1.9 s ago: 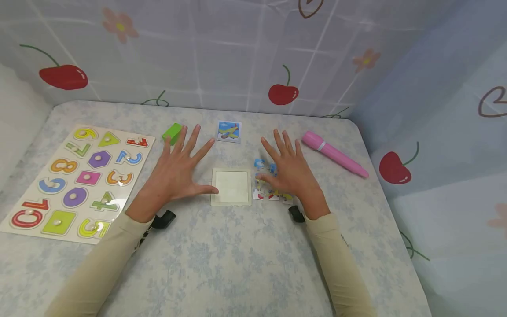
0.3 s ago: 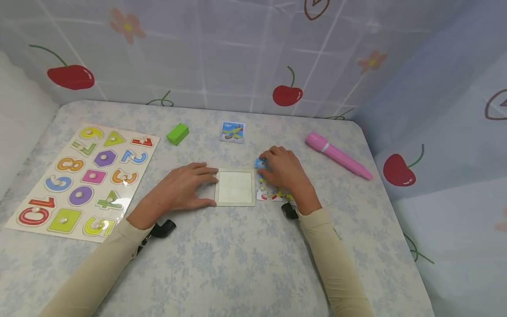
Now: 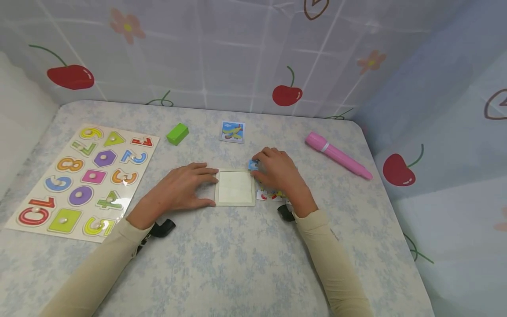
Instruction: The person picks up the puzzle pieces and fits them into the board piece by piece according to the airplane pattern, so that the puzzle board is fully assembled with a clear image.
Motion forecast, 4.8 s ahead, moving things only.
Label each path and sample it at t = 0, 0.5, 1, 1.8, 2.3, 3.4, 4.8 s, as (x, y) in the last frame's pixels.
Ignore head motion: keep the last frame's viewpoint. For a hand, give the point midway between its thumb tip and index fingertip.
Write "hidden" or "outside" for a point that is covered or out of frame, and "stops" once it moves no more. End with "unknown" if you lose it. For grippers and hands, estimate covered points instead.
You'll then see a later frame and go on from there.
blue sky corner puzzle piece: (253, 165) (242, 171) (233, 176) (225, 176) stops
right hand: (255, 167) (244, 172) (235, 177) (227, 179) (226, 180) (258, 168) (282, 169)

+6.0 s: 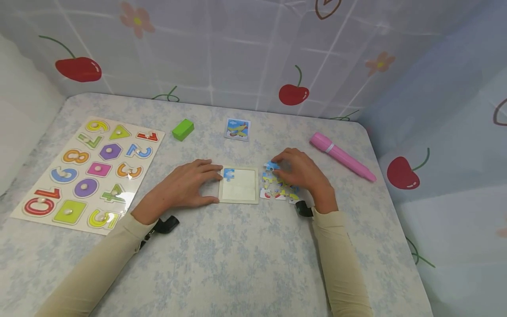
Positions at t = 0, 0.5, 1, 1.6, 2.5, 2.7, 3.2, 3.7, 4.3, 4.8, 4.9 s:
blue sky edge puzzle piece: (273, 166) (259, 169) (249, 172) (243, 173) stops
right hand: (276, 168) (262, 172) (253, 173) (245, 175) (244, 177) (245, 176) (263, 168) (283, 164) (294, 165) (298, 170) (298, 171)

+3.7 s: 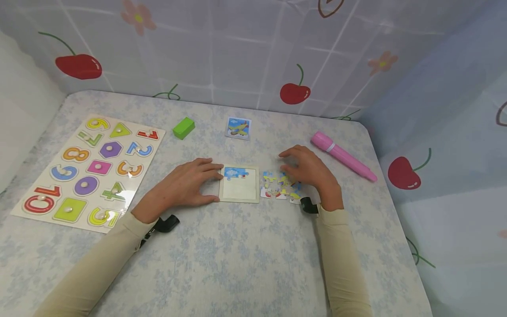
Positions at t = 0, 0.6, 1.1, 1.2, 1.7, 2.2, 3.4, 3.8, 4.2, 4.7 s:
airplane tail corner puzzle piece: (298, 169) (298, 169) (299, 169) (299, 169) (299, 169) (294, 167) (263, 167) (256, 172) stops
right hand: (284, 164) (295, 165) (298, 169) (299, 171) (299, 172) (294, 171) (263, 171) (255, 175) stops

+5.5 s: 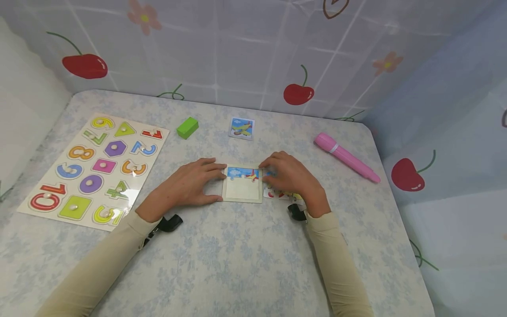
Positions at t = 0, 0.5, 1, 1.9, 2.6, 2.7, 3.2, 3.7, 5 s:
airplane nose puzzle piece: hidden (272, 176) (272, 176) (261, 176) (248, 180) (245, 181) (235, 182) stops
right hand: (265, 176) (272, 177) (274, 179) (265, 177) (249, 181) (247, 181) (238, 183) (235, 184) (261, 169)

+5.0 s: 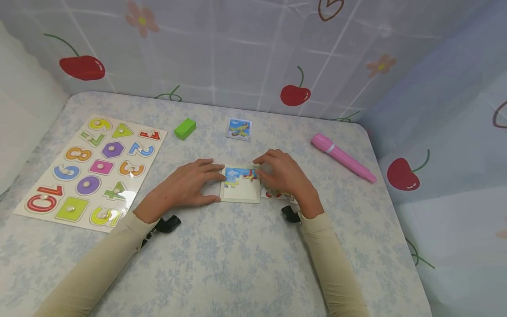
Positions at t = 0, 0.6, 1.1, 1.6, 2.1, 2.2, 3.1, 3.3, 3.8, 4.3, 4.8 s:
yellow airplane body puzzle piece: hidden hidden (286, 177) (285, 179) (286, 178) (285, 177) (270, 176) (266, 176) (256, 179) (249, 181) (245, 182)
right hand: (258, 169) (273, 170) (282, 177) (283, 182) (283, 182) (282, 181) (270, 179) (266, 179) (257, 182) (249, 184) (243, 185)

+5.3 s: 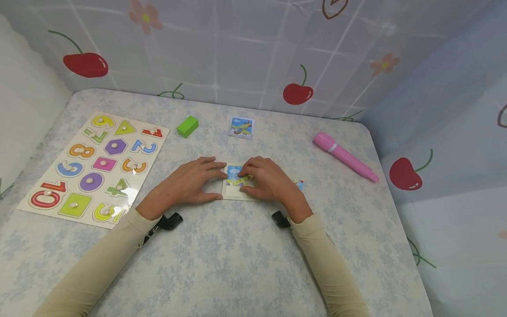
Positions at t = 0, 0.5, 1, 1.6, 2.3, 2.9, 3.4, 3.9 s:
right hand: (243, 184) (243, 185) (250, 180) (266, 178) (287, 179) (301, 183) (302, 186) (296, 182)

